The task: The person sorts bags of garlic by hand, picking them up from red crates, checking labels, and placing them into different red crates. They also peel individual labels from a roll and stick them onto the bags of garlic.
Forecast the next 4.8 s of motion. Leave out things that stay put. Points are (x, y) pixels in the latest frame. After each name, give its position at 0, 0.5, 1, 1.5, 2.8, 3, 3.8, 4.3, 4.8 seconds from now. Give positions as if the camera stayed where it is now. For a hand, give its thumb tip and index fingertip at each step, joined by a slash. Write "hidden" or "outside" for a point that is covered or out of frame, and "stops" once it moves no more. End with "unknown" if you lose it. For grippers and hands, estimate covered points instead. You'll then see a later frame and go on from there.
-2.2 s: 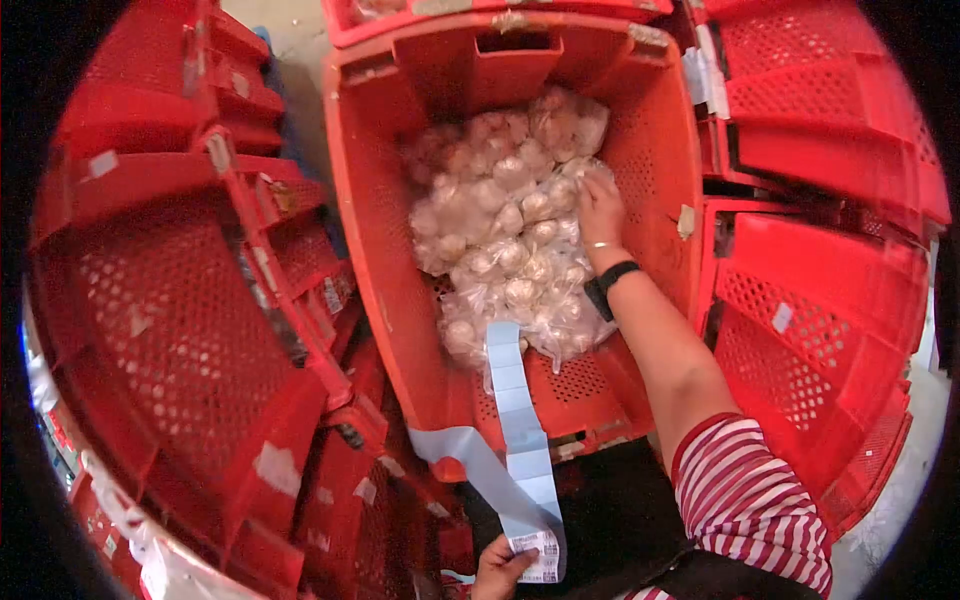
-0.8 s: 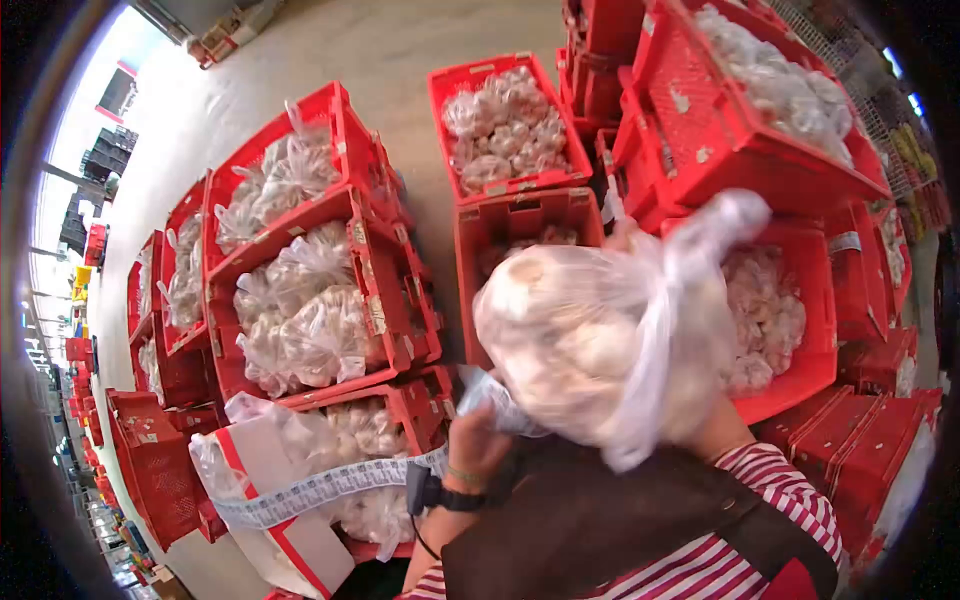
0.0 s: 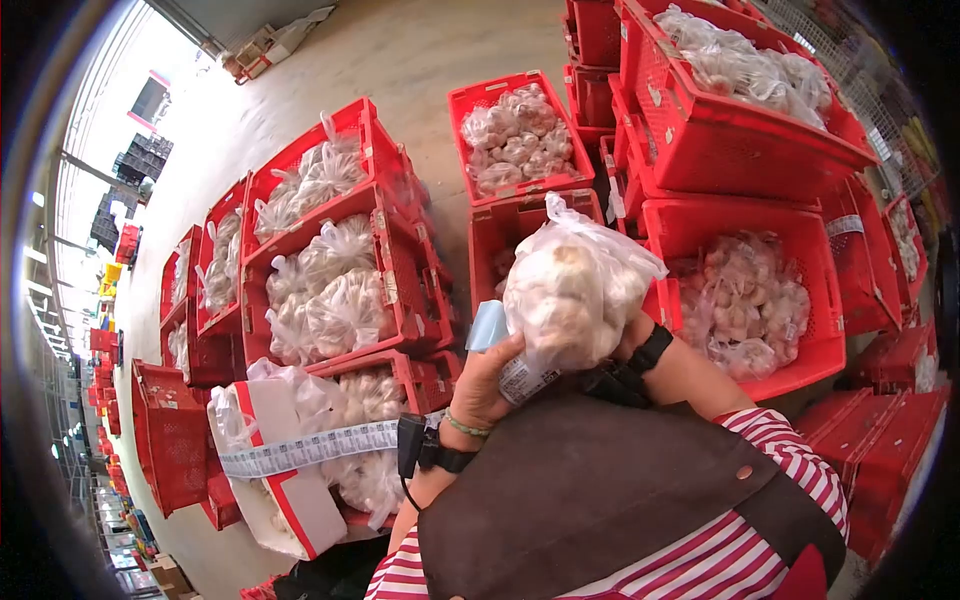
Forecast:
strip of labels on blue backing: (518, 375) (510, 379) (514, 390) (573, 386) (580, 359) (560, 380) (510, 435) (517, 428) (557, 450)
plastic bag of garlic: (573, 292) (530, 285) (528, 303) (684, 270) hidden hidden hidden hidden hidden
plastic bag of garlic: (576, 348) (576, 348) (576, 348) (576, 348) (576, 348) (576, 348) (576, 348) (581, 342) (540, 309)
white printed label: hidden hidden hidden hidden (580, 343) (558, 375) (587, 331) hidden hidden
left hand: (519, 337)/(528, 301) (470, 327)/(510, 296) (492, 325)/(527, 309) (570, 364)/(586, 354) (584, 371)/(584, 358) (569, 387)/(571, 377) (511, 434)/(514, 430) (518, 428)/(522, 425) (560, 465)/(568, 459)
right hand: (596, 269)/(555, 266) (610, 231)/(549, 232) (592, 267)/(559, 271) (731, 281)/(703, 262) (616, 323)/(609, 304) (571, 375)/(563, 363) (584, 331)/(586, 329) (569, 336)/(565, 329) (557, 307)/(558, 310)

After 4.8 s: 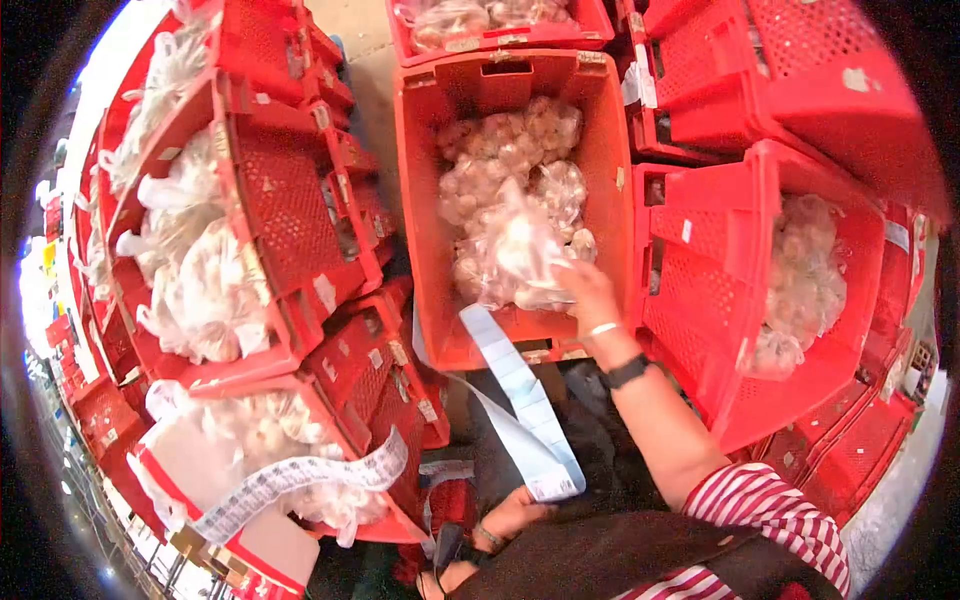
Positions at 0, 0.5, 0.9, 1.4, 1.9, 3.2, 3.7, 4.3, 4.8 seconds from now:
strip of labels on blue backing: (550, 480) (503, 402) (481, 417) (506, 467) (515, 464) (515, 419) (478, 404) (486, 409) (534, 484)
plastic bag of garlic: (521, 250) (831, 338) hidden hidden hidden hidden hidden hidden hidden
plastic bag of garlic: (477, 276) (477, 276) (477, 276) (477, 276) (476, 262) (771, 391) hidden hidden hidden
white printed label: hidden (497, 384) (471, 405) hidden hidden hidden hidden hidden hidden
white printed label: hidden hidden hidden hidden hidden (512, 414) (474, 389) hidden hidden
left hand: (556, 505)/(565, 493) (504, 412)/(509, 400) (479, 414)/(484, 402) (504, 470)/(510, 463) (513, 469)/(520, 462) (521, 432)/(526, 418) (480, 398)/(483, 392) (490, 412)/(494, 403) (536, 495)/(547, 490)
right hand: (560, 272)/(557, 266) (814, 394)/(790, 353) (483, 398)/(478, 387) (465, 246)/(465, 241) (460, 278)/(456, 269) (529, 425)/(514, 403) (479, 375)/(476, 370) (564, 264)/(561, 261) (550, 298)/(556, 283)

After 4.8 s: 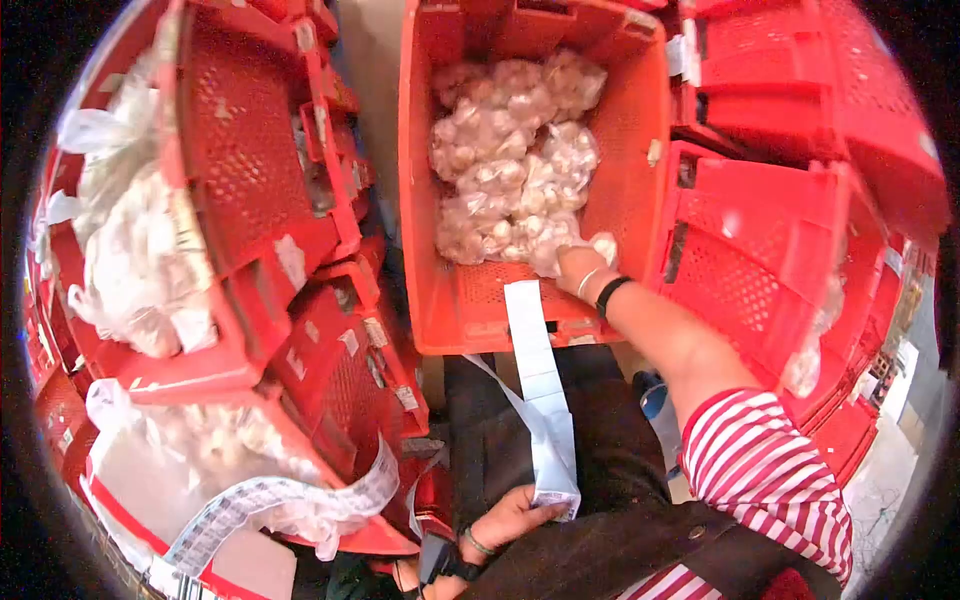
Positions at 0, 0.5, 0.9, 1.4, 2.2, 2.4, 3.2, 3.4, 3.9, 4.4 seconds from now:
strip of labels on blue backing: (557, 498) (569, 498) (596, 444) (517, 407) (504, 397) (534, 445) (614, 553) (654, 541) (523, 446) (514, 399)
plastic bag of garlic: (567, 247) (863, 405) (870, 448) hidden hidden hidden hidden hidden hidden hidden
plastic bag of garlic: (468, 141) (468, 141) (468, 141) (468, 141) (457, 145) (468, 142) (883, 388) (878, 462) hidden hidden
white printed label: hidden (570, 486) (611, 448) (515, 232) hidden hidden hidden hidden hidden hidden
white printed label: hidden hidden hidden hidden hidden hidden (618, 535) (662, 520) (536, 275) (521, 224)
left hand: (561, 511)/(570, 504) (569, 516)/(577, 501) (595, 461)/(605, 443) (517, 412)/(522, 399) (505, 399)/(508, 390) (533, 451)/(540, 441) (609, 557)/(622, 538) (649, 551)/(666, 532) (516, 452)/(522, 436) (510, 408)/(513, 395)
right hand: (558, 275)/(566, 258) (878, 449)/(879, 415) (644, 508)/(666, 473) (520, 214)/(519, 222) (466, 129)/(460, 122) (488, 167)/(492, 167) (896, 462)/(896, 423) (838, 500)/(861, 452) (539, 255)/(535, 261) (503, 176)/(504, 161)

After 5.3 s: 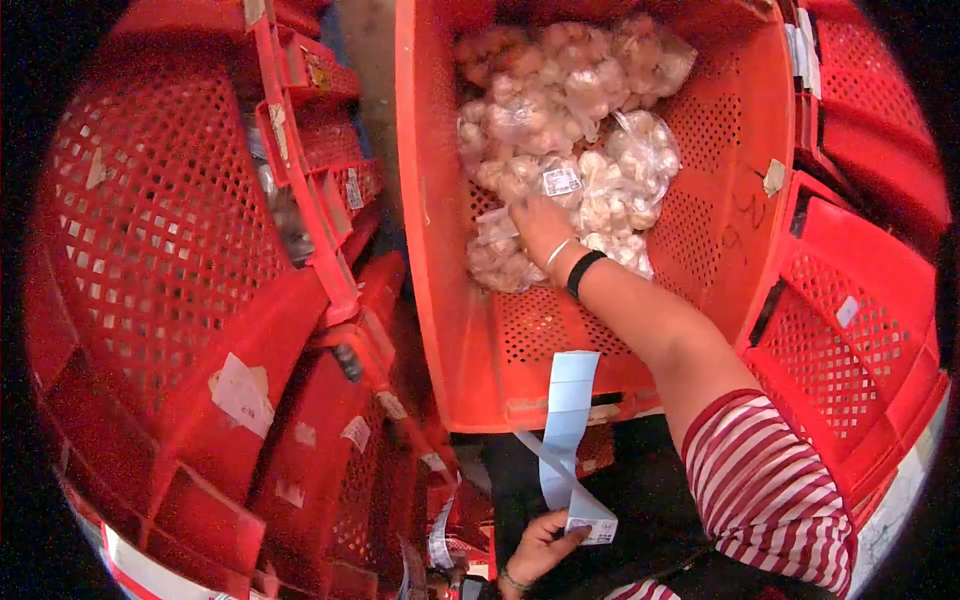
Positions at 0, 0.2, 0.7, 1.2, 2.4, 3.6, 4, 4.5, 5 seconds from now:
strip of labels on blue backing: (591, 525) (597, 546) outside hidden hidden hidden hidden outside (520, 557)
plastic bag of garlic: (537, 183) (543, 191) (613, 452) hidden outside (894, 395) (905, 378) stops
left hand: (586, 534)/(591, 521) (608, 564)/(615, 548) outside unknown
right hand: (528, 226)/(522, 212) (540, 223)/(536, 218) (666, 581)/(666, 566) unknown

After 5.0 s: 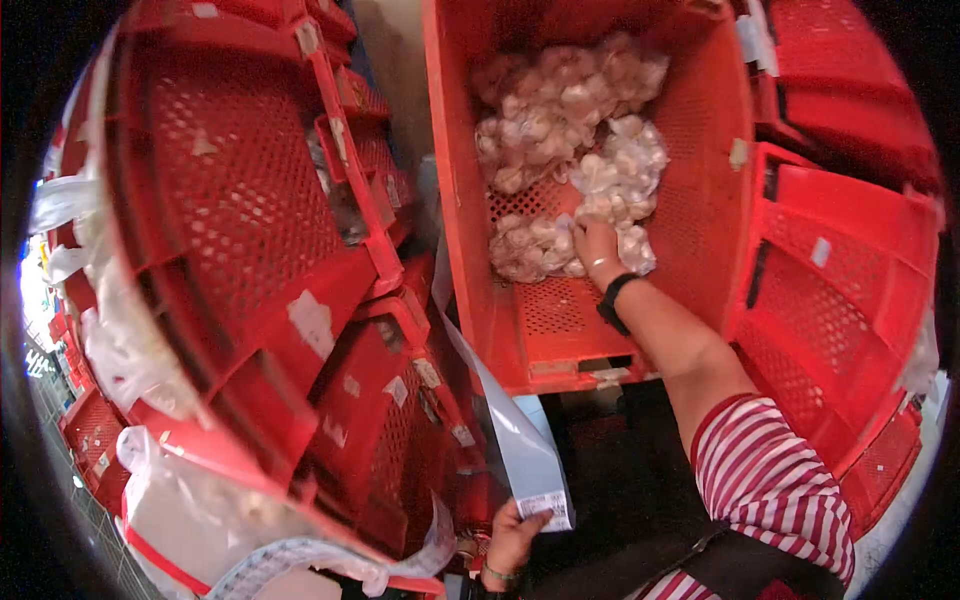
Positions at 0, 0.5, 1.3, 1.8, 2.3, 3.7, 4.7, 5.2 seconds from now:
strip of labels on blue backing: (543, 507) (546, 481) outside hidden hidden outside hidden outside
plastic bag of garlic: (531, 247) (526, 247) (670, 397) hidden hidden hidden hidden hidden
left hand: (548, 513)/(547, 498) (552, 487)/(552, 473) outside unknown
right hand: (575, 227)/(574, 224) (555, 248)/(538, 216) (723, 484)/(697, 435) unknown

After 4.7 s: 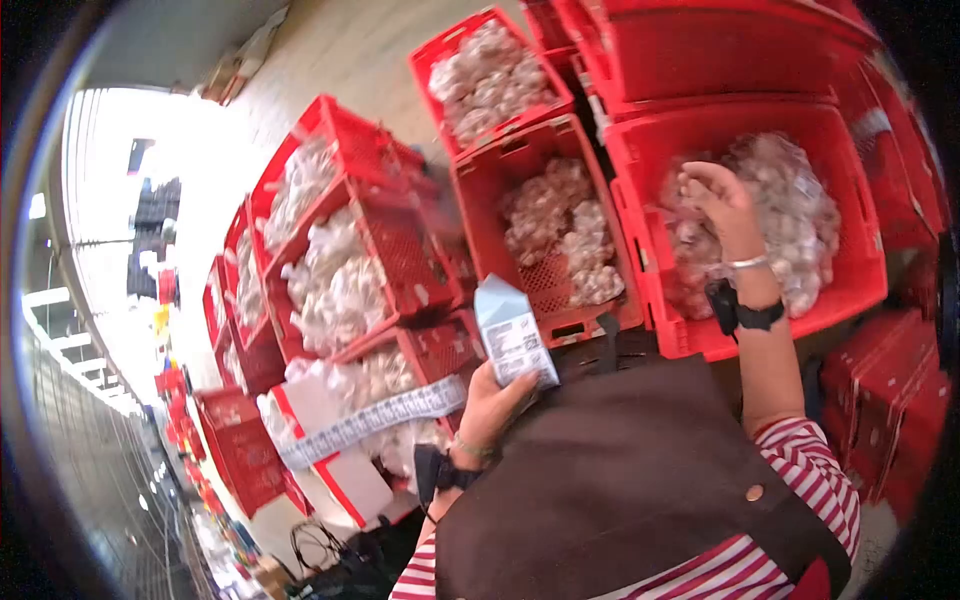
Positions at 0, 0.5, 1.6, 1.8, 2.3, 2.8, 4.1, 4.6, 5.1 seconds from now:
strip of labels on blue backing: (514, 343) (498, 357) (507, 385) (515, 387) (530, 376) (531, 373) (358, 296) hidden hidden
plastic bag of garlic: (595, 283) (595, 283) (595, 283) (595, 283) (595, 283) (593, 289) (415, 332) (388, 359) (344, 379)
white printed label: (511, 336) (497, 360) (565, 295) (595, 276) hidden hidden (461, 294) (436, 364) (379, 392)
left hand: (534, 375)/(535, 359) (515, 377)/(514, 357) (512, 385)/(512, 379) (522, 387)/(523, 382) (534, 376)/(536, 373) (535, 373)/(537, 371) (379, 345)/(416, 304) (339, 368)/(368, 313) (330, 384)/(350, 329)
right hand: (691, 182)/(686, 169) (512, 368)/(504, 350) (569, 291)/(570, 293) (597, 278)/(600, 278) (600, 281)/(602, 278) (596, 281)/(612, 270) (445, 284)/(424, 277) (420, 393)/(415, 300) (383, 421)/(349, 394)

